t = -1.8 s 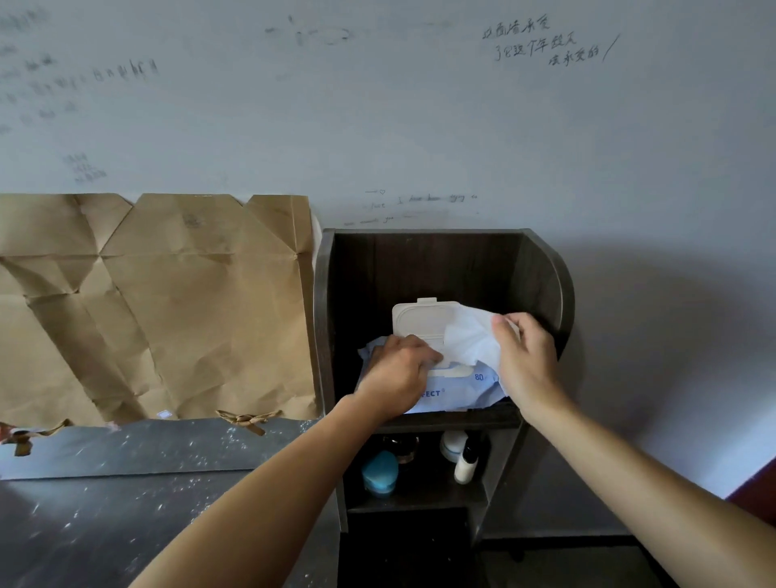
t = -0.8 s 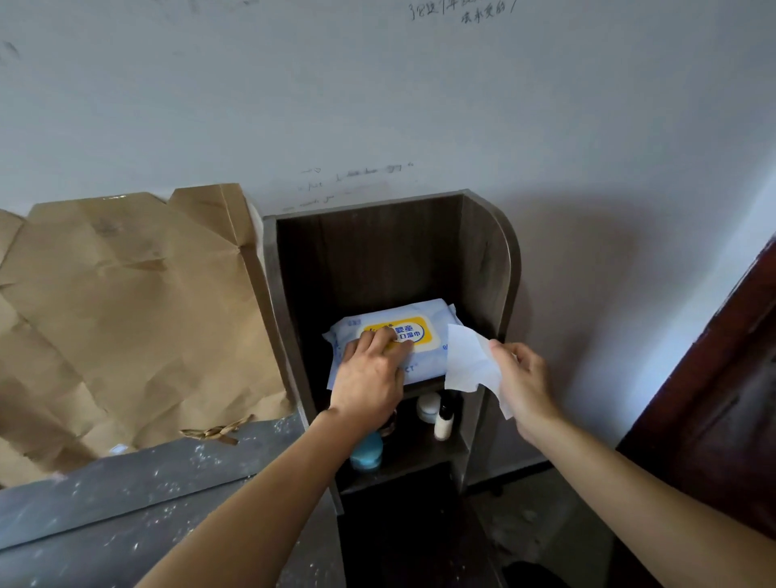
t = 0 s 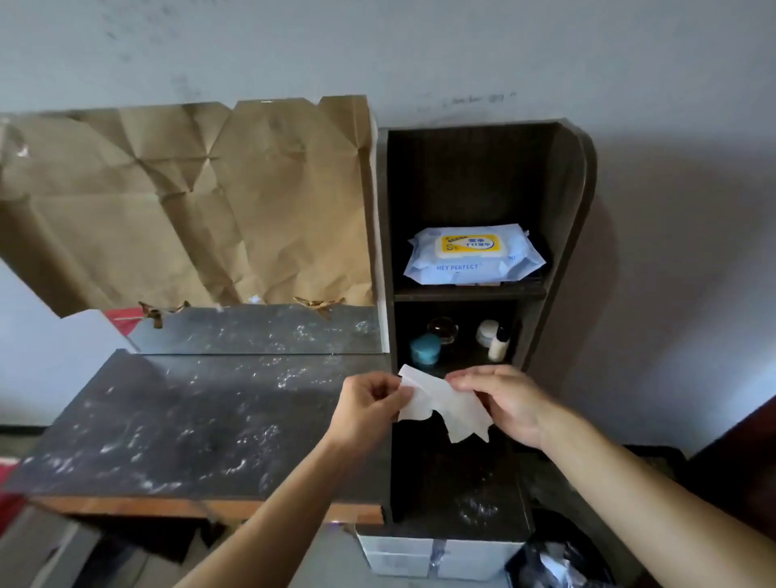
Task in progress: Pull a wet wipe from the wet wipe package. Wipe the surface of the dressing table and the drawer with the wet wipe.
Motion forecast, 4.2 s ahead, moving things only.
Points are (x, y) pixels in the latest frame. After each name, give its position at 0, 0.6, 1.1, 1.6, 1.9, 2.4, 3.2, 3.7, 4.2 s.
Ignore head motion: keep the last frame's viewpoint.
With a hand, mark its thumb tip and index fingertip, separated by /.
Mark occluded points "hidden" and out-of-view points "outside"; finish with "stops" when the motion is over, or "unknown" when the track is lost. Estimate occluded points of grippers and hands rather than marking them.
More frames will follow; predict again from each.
white wet wipe: (445, 402) (218, 520) (70, 523) (110, 426) (80, 427) (70, 404) (81, 359) (114, 374) (114, 380)
left hand: (410, 391)/(409, 404) (147, 511)/(172, 505) (25, 519)/(34, 533) (46, 463)/(47, 467) (22, 432)/(35, 424) (30, 423)/(35, 423) (48, 365)/(83, 365) (82, 376)/(82, 373) (72, 385)/(80, 375)
right hand: (451, 386)/(445, 382) (243, 504)/(236, 492) (74, 496)/(86, 504) (161, 369)/(158, 376) (104, 391)/(107, 410) (110, 366)/(102, 366) (104, 339)/(109, 330) (156, 350)/(163, 343) (116, 370)/(123, 360)

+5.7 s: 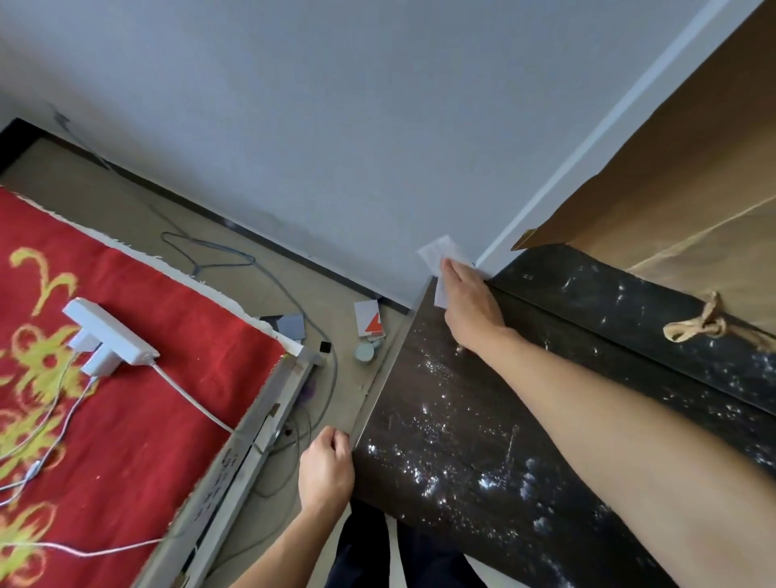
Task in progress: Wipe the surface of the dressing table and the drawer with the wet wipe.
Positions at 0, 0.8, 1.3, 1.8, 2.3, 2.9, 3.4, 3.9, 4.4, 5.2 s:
white wet wipe: (444, 267) (445, 269) (432, 371) (442, 298) (508, 310) (474, 395) (447, 455) (441, 450) (428, 401) (434, 521)
left hand: (333, 435)/(343, 449) (337, 427)/(342, 452) (337, 427)/(346, 448) (333, 427)/(343, 446) (369, 363)/(371, 387) (421, 322)/(406, 345) (420, 322)/(404, 346) (427, 320)/(406, 342) (432, 321)/(407, 334) (436, 319)/(416, 337)
right hand: (449, 307)/(444, 254) (450, 312)/(449, 267) (445, 385)/(432, 371) (435, 308)/(437, 302) (506, 320)/(502, 304) (478, 405)/(470, 382) (447, 474)/(439, 458) (444, 449)/(437, 446) (430, 418)/(424, 392) (426, 550)/(437, 501)

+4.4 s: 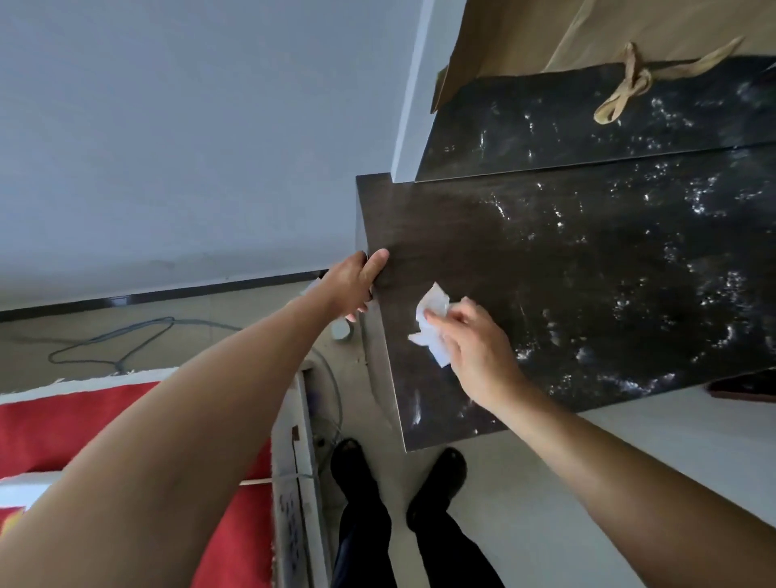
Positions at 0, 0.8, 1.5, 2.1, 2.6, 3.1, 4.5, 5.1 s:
white wet wipe: (433, 323) (503, 416) (464, 386) (464, 350) (437, 421) (541, 257) (501, 243) (483, 191)
left hand: (389, 249)/(373, 278) (391, 244)/(383, 275) (376, 267)/(374, 282) (387, 257)/(383, 284) (381, 260)/(379, 291) (397, 319)/(379, 328) (399, 319)/(388, 333) (397, 319)/(385, 331)
right hand: (444, 335)/(424, 317) (511, 443)/(495, 398) (464, 405)/(455, 385) (468, 360)/(458, 338) (438, 444)/(426, 415) (560, 259)/(544, 245) (516, 259)/(499, 233) (490, 209)/(492, 182)

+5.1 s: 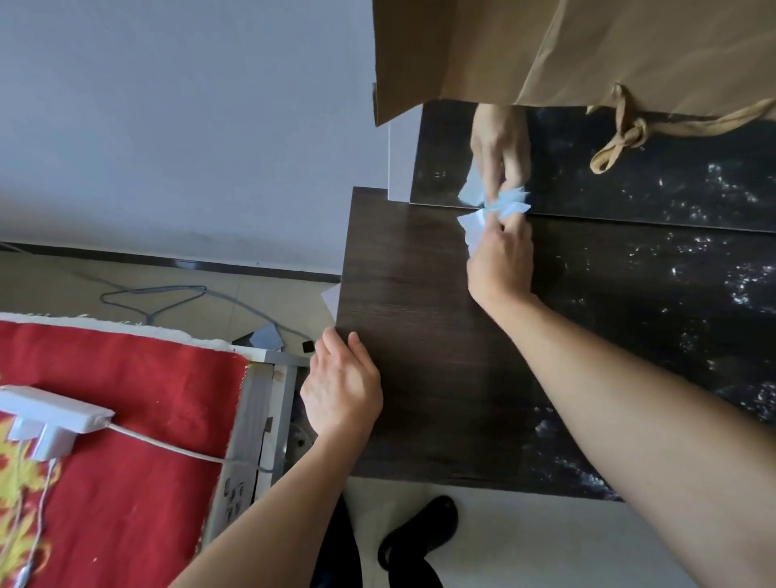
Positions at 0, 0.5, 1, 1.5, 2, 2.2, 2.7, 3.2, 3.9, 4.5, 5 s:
white wet wipe: (483, 227) (495, 248) (479, 273) (661, 491) (587, 454) (517, 417) (471, 446) (667, 350) (573, 240) (578, 244) (561, 282)
left hand: (349, 334)/(340, 343) (349, 334)/(341, 345) (347, 335)/(339, 346) (349, 335)/(335, 343) (392, 375)/(390, 335) (394, 377)/(393, 336) (397, 379)/(390, 336) (413, 375)/(401, 335) (428, 370)/(406, 333) stops
right hand: (485, 246)/(494, 219) (497, 257)/(476, 245) (485, 302)/(483, 264) (674, 524)/(653, 479) (578, 460)/(584, 482) (525, 449)/(520, 414) (471, 468)/(462, 432) (693, 370)/(671, 344) (589, 247)/(568, 230) (584, 252)/(578, 246) (585, 300)/(561, 287)

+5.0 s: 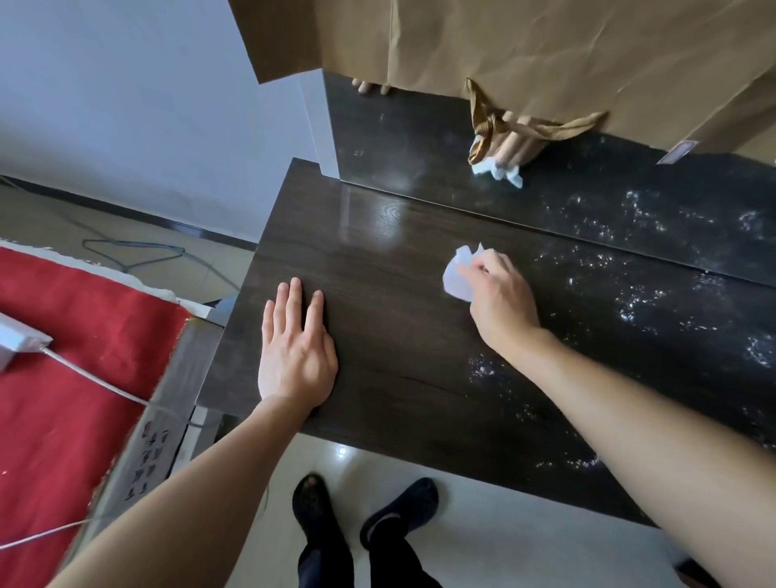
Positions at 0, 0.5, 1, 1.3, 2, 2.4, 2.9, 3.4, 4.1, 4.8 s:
white wet wipe: (462, 273) (520, 252) (508, 311) (495, 359) (422, 422) (494, 359) (550, 257) (532, 256) (609, 271) (528, 333)
left hand: (318, 332)/(312, 296) (317, 330)/(312, 296) (319, 330)/(311, 296) (320, 331)/(311, 297) (320, 335)/(317, 295) (382, 391)/(382, 354) (408, 370)/(388, 338) (411, 362)/(386, 331) stops
right hand: (480, 292)/(462, 278) (526, 286)/(508, 244) (516, 324)/(503, 312) (502, 359)/(490, 349) (429, 460)/(417, 422) (486, 404)/(484, 358) (550, 273)/(552, 242) (546, 280)/(529, 245) (626, 281)/(618, 269) (559, 356)/(525, 325)

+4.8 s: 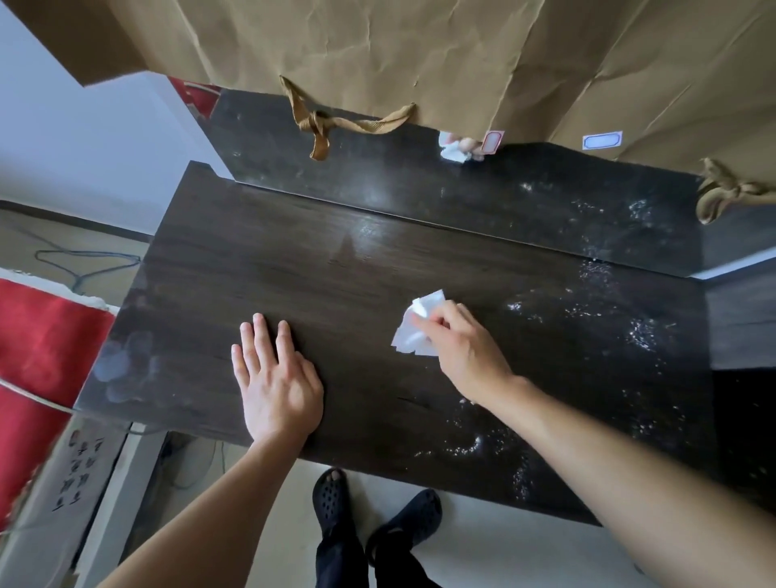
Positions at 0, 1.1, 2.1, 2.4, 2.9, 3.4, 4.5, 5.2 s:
white wet wipe: (420, 325) (467, 309) (571, 474) (463, 480) (454, 464) (444, 442) (551, 437) (659, 292)
left hand: (296, 356)/(277, 327) (296, 358)/(278, 328) (303, 381)/(292, 344) (303, 384)/(291, 346) (303, 383)/(290, 345) (302, 381)/(290, 346) (361, 410)/(349, 373) (465, 368)/(438, 336)
right hand: (449, 347)/(416, 318) (484, 320)/(463, 300) (563, 502)/(562, 460) (467, 511)/(461, 469) (452, 492)/(447, 448) (449, 470)/(440, 430) (554, 463)/(546, 418) (648, 317)/(651, 279)

